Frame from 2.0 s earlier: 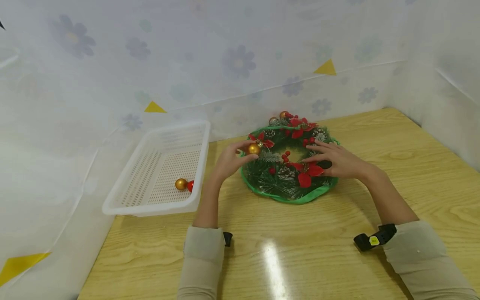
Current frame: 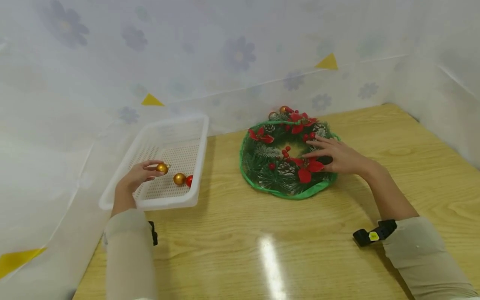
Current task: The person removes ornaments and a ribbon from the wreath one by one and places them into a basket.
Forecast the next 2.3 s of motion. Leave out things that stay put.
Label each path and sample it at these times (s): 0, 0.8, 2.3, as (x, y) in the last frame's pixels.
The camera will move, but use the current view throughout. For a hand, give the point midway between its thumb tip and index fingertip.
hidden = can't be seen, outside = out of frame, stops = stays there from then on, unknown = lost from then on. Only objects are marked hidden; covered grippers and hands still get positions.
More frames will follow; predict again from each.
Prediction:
gold ball ornament: (162, 168) (162, 180) (165, 186)
left hand: (165, 168) (165, 180) (268, 160)

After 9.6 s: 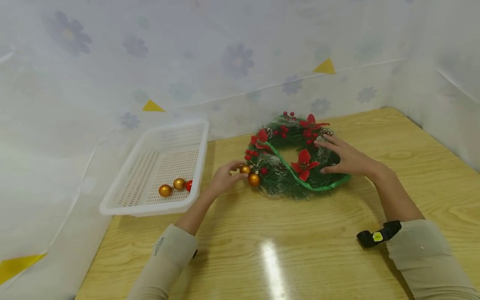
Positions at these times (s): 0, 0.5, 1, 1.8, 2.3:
gold ball ornament: (245, 170) (244, 168) (244, 165) (249, 157) (252, 151)
left hand: (249, 169) (249, 167) (248, 163) (253, 155) (256, 151)

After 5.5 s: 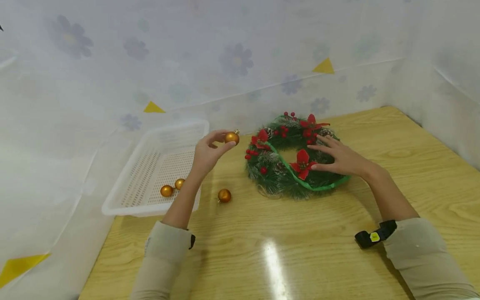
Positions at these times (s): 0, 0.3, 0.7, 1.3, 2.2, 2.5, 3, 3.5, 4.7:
gold ball ornament: (232, 138) (206, 135) (176, 147) (166, 174) (171, 177) stops
left hand: (229, 140) (206, 136) (173, 150) (169, 173) (176, 153) (206, 149) (236, 175) (234, 182) (231, 193)

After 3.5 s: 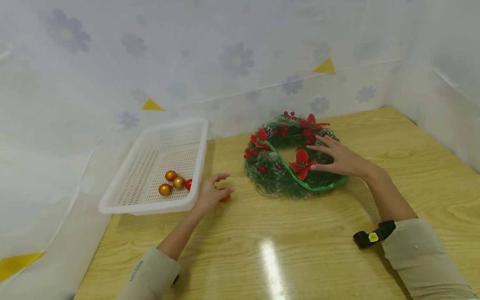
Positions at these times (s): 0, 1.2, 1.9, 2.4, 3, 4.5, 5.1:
gold ball ornament: (224, 196) (225, 191) (227, 170) (190, 150) (185, 160) (187, 173) (187, 173)
left hand: (234, 182) (230, 192) (233, 172) (196, 151) (188, 161) (198, 145) (290, 164)

